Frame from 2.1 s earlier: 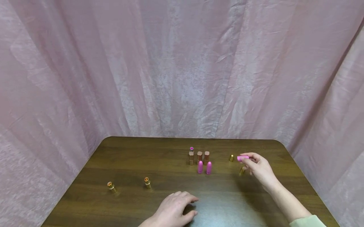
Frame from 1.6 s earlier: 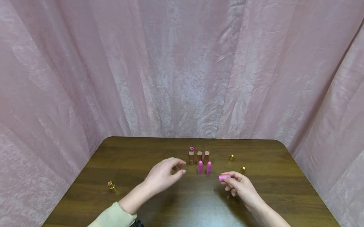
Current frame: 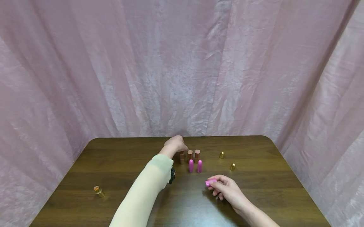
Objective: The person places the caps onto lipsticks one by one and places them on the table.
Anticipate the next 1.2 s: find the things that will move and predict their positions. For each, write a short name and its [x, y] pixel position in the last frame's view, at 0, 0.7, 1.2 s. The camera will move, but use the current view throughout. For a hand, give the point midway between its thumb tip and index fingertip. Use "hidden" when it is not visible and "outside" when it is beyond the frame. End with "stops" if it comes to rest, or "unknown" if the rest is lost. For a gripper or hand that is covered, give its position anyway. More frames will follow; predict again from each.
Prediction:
left hand: [182, 150] [182, 148] [178, 138]

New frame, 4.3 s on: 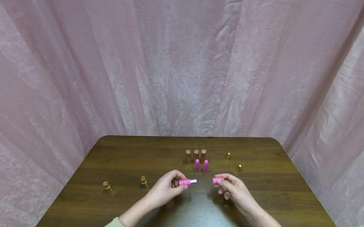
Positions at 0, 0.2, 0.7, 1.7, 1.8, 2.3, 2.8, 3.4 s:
pink lipstick cap: [218, 180] [216, 180] [207, 181] [201, 184] [201, 185] [201, 184] [190, 170] [188, 163]
pink lipstick tube: [187, 182] [188, 182] [191, 181] [191, 184] [191, 184] [192, 186] [189, 174] [188, 169]
left hand: [185, 184] [186, 183] [189, 183] [192, 185] [193, 186] [193, 186] [188, 173] [187, 167]
right hand: [214, 178] [212, 178] [204, 180] [198, 184] [198, 184] [197, 184] [203, 181] [214, 183]

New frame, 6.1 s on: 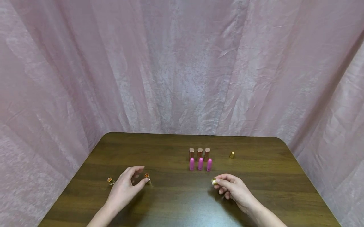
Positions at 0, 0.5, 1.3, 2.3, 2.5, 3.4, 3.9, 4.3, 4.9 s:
gold lipstick cap: [215, 182] [212, 182] [215, 181] [215, 180] [214, 180] [206, 182] [204, 184] stops
gold lipstick tube: [147, 178] [147, 179] [148, 179] [180, 181] [184, 181] [194, 182] [194, 183] [194, 184] [195, 188]
left hand: [145, 173] [147, 179] [147, 180] [177, 182] [182, 181] [192, 183] [193, 184] [194, 185] [194, 188]
right hand: [213, 179] [210, 181] [213, 179] [212, 178] [211, 178] [204, 182] [201, 183] stops

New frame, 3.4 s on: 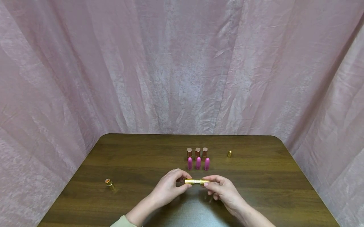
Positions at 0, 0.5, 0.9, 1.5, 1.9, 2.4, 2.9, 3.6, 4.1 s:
gold lipstick cap: [204, 182] [202, 183] [202, 183] [201, 185] [201, 184] [204, 179] [211, 176] stops
gold lipstick tube: [192, 182] [192, 182] [192, 183] [192, 187] [196, 188] [201, 183] [210, 180] stops
left hand: [190, 182] [191, 184] [192, 184] [191, 188] [195, 188] [200, 185] [208, 181] [207, 180] [198, 188]
right hand: [201, 181] [199, 183] [199, 183] [198, 184] [198, 183] [215, 177] [226, 179] [228, 180] [234, 171]

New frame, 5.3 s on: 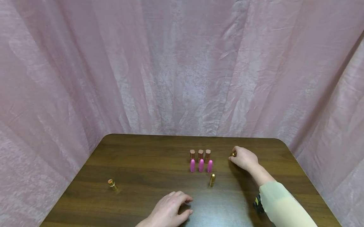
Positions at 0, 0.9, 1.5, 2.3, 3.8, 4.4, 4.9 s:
gold lipstick cap: [233, 154] [234, 170] [226, 188] [226, 190] [226, 190] [220, 190] [213, 191]
gold lipstick tube: [112, 184] [112, 184] [112, 184] [112, 184] [136, 180] [174, 186] [188, 191]
left hand: [191, 205] [187, 201] [146, 174] [107, 185] [134, 183] [170, 188] [184, 192]
right hand: [229, 155] [229, 168] [221, 185] [222, 187] [221, 188] [215, 187] [208, 188]

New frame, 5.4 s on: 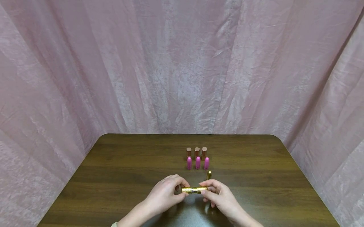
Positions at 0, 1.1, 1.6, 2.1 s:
gold lipstick cap: [202, 189] [199, 192] [198, 190] [197, 177]
gold lipstick tube: [189, 190] [189, 192] [191, 193] [195, 181]
left hand: [186, 192] [188, 194] [191, 194] [194, 182]
right hand: [199, 187] [195, 191] [194, 190] [215, 183]

